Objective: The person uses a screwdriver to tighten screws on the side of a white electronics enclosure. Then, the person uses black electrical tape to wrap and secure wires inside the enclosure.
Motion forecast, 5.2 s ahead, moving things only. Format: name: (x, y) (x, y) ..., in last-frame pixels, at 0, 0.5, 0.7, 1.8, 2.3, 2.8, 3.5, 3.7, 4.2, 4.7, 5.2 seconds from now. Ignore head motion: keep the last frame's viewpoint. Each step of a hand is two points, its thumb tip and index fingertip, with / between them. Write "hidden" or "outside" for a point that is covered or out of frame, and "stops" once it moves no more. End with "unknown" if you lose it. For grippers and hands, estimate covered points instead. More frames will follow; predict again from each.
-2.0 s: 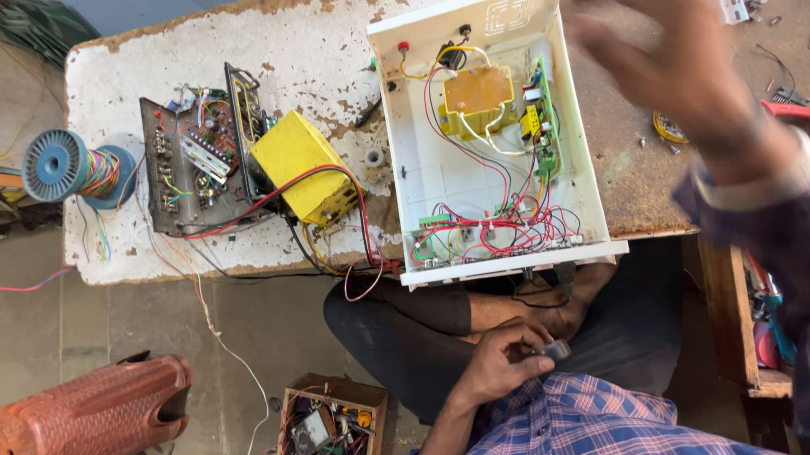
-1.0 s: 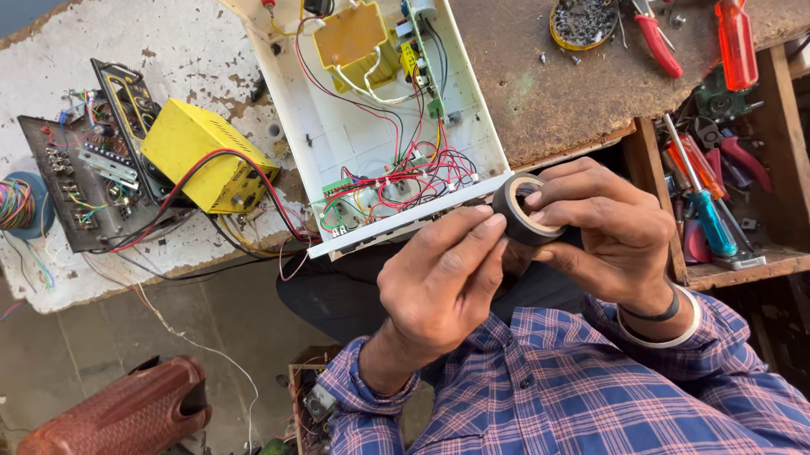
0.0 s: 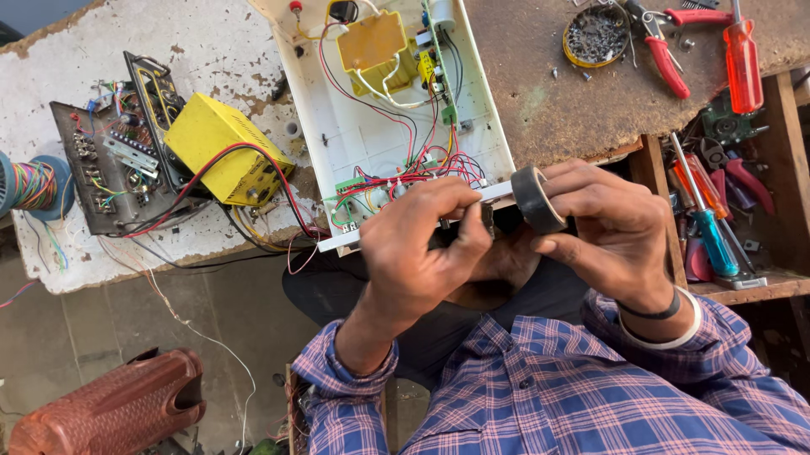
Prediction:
black electrical tape roll: (538, 201) (524, 205) (527, 203) (512, 217) outside outside (429, 3) (420, 27) (410, 33) (406, 37) (409, 28)
white electronics enclosure: (390, 111) (390, 111) (390, 111) (390, 111) (390, 111) (393, 103) (407, 134) stops
left hand: (484, 206)/(473, 192) (497, 231)/(494, 204) (499, 230)/(493, 210) (482, 218)/(466, 203) (344, 65)/(329, 43) (349, 3)/(331, 31) (379, 36)/(370, 28) (375, 32)/(369, 28) (368, 27)/(370, 28) (377, 32)/(386, 29) (377, 32)/(384, 34)
right hand: (526, 248)/(538, 213) (511, 248)/(532, 216) (513, 245)/(532, 213) (520, 270)/(519, 225) (518, 25)/(528, 22) outside (441, 16)/(450, 17) (438, 21)/(440, 31) (424, 29)/(422, 33) (421, 34)/(419, 43) (418, 35)/(420, 39)

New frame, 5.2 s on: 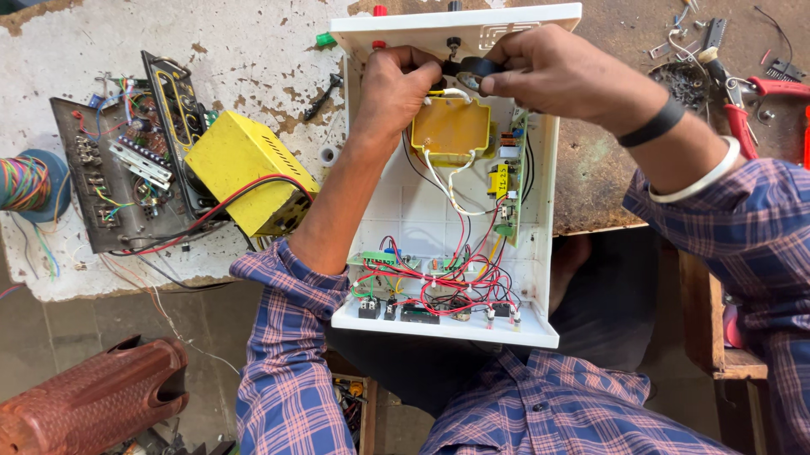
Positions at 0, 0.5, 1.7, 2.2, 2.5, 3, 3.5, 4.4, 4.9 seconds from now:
black electrical tape roll: (476, 73) (430, 40) (413, 45) (427, 52) (426, 57) (436, 81) (467, 73) (473, 78) (432, 66)
left hand: (436, 67)/(441, 66) (434, 62)/(437, 72) (437, 66)/(436, 81) (440, 61)/(436, 80) (440, 58)/(437, 81) (421, 56)/(426, 69) (444, 76)/(446, 77) (442, 77)/(442, 85) (446, 76)/(443, 85)
right hand: (486, 85)/(484, 84) (423, 59)/(448, 40) (452, 47)/(413, 36) (452, 48)/(437, 48) (493, 74)/(487, 57) (456, 98)/(454, 76) (469, 82)/(482, 78) (470, 73)/(501, 69) (439, 74)/(429, 52)

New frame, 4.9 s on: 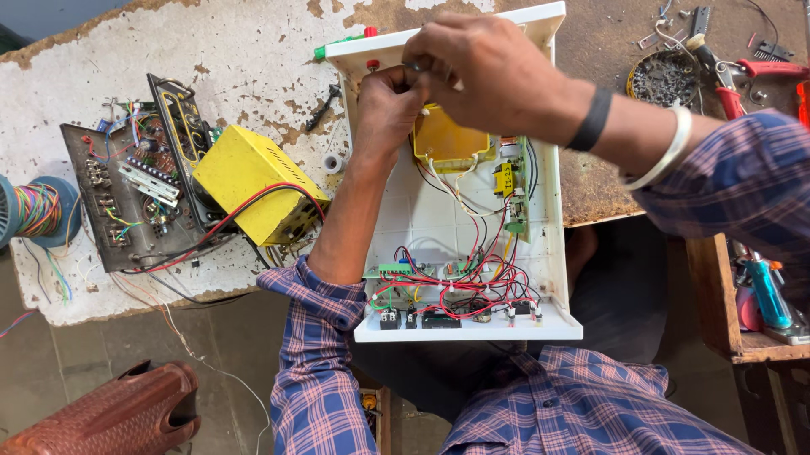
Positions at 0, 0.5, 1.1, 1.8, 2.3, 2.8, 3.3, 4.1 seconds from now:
black electrical tape roll: (420, 66) (413, 59) (426, 70) (436, 80) (453, 80) (462, 70) (442, 59) (416, 60)
left hand: (435, 79)/(432, 87) (438, 82)/(432, 91) (405, 56)/(427, 67) (411, 65)/(419, 67) (430, 74)/(433, 86) (430, 73)/(432, 86) (431, 74)/(431, 83) (424, 62)/(430, 75)
right hand: (428, 73)/(417, 53) (486, 81)/(425, 75) (501, 68)/(474, 58) (456, 96)/(450, 70) (464, 79)/(467, 68) (473, 63)/(484, 64) (464, 59)/(479, 49) (462, 59)/(421, 69)

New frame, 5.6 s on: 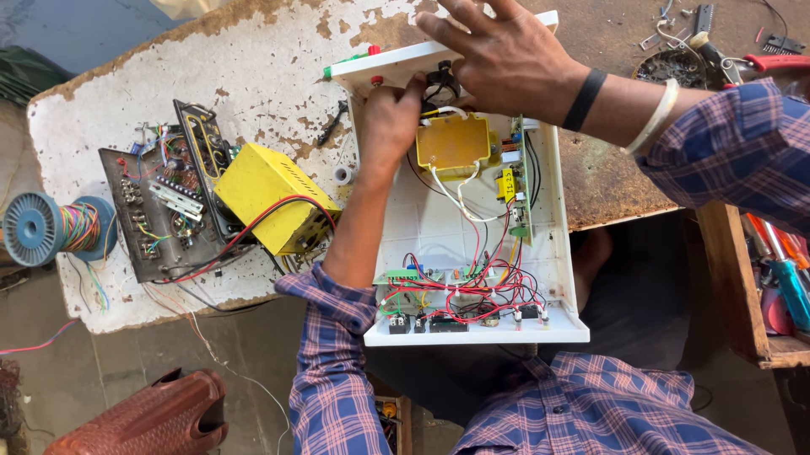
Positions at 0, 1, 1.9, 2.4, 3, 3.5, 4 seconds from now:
black electrical tape roll: (440, 88) (444, 89) (463, 77) (449, 68) (429, 69) (420, 68) (434, 74)
left hand: (423, 74)/(418, 99) (425, 86)/(430, 90) (441, 84)/(442, 85) (443, 83)/(444, 82) (427, 77)/(438, 79) (419, 75)/(415, 84) (427, 90)/(419, 74)
right hand: (469, 105)/(477, 70) (449, 90)/(474, 64) (466, 79)/(498, 56) (453, 78)/(447, 66) (466, 79)/(457, 59) (490, 81)/(443, 63) (491, 82)/(445, 69)

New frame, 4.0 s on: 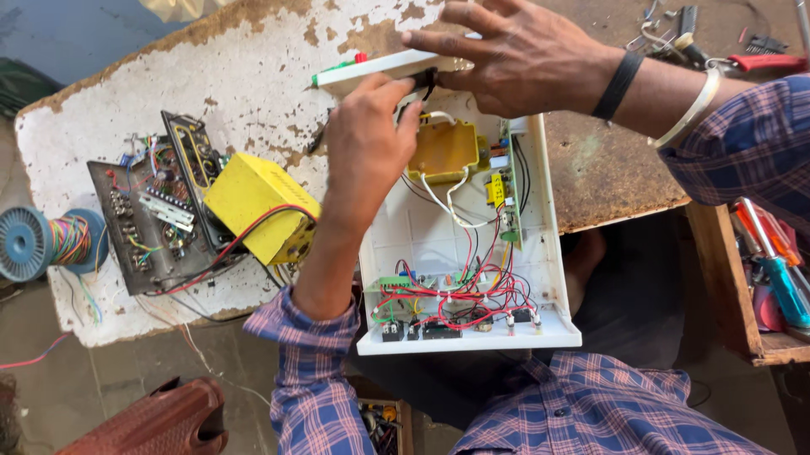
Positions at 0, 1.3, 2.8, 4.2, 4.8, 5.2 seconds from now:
black electrical tape roll: (421, 82) (451, 78) (420, 87) (442, 90) (453, 103) (453, 104)
left hand: (415, 99)/(407, 82) (429, 86)/(429, 90) (404, 92)/(395, 103) (433, 100)/(398, 77) (420, 73)/(413, 65) (432, 86)/(422, 90)
right hand: (480, 87)/(433, 76) (448, 92)/(474, 61) (445, 83)/(462, 44) (446, 76)/(472, 52) (449, 67)/(464, 49) (445, 74)/(468, 48)

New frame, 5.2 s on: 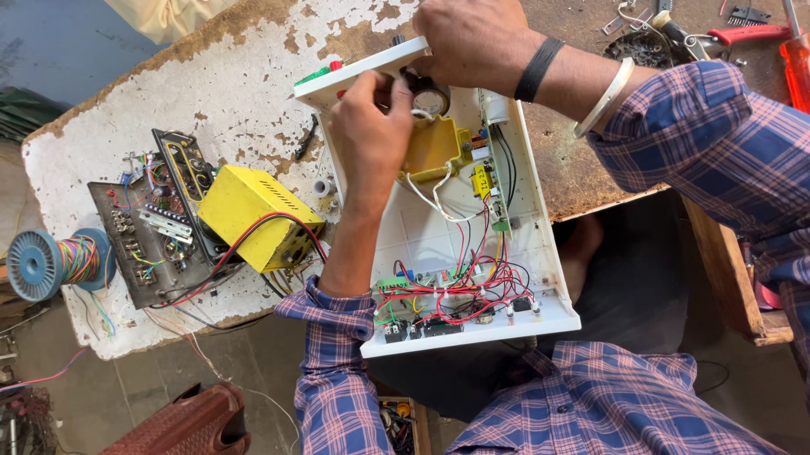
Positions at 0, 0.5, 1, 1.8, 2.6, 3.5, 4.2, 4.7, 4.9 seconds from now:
black electrical tape roll: (428, 100) (427, 93) (420, 92) (384, 87) (386, 99) (393, 91) (403, 88) stops
left hand: (405, 84)/(396, 89) (398, 88)/(398, 83) (401, 91)/(403, 85) (377, 93)/(370, 95) (389, 111)/(361, 105) (386, 93)/(375, 94) (390, 97)/(381, 93) (384, 101)/(379, 95) (396, 101)/(391, 89)
right hand: (420, 71)/(440, 44) (447, 72)/(455, 62) (432, 100)/(443, 73) (399, 70)/(400, 59) (406, 72)/(424, 50) (421, 62)/(426, 46) (423, 105)/(437, 64) (418, 89)/(424, 58) (421, 83)/(426, 54)

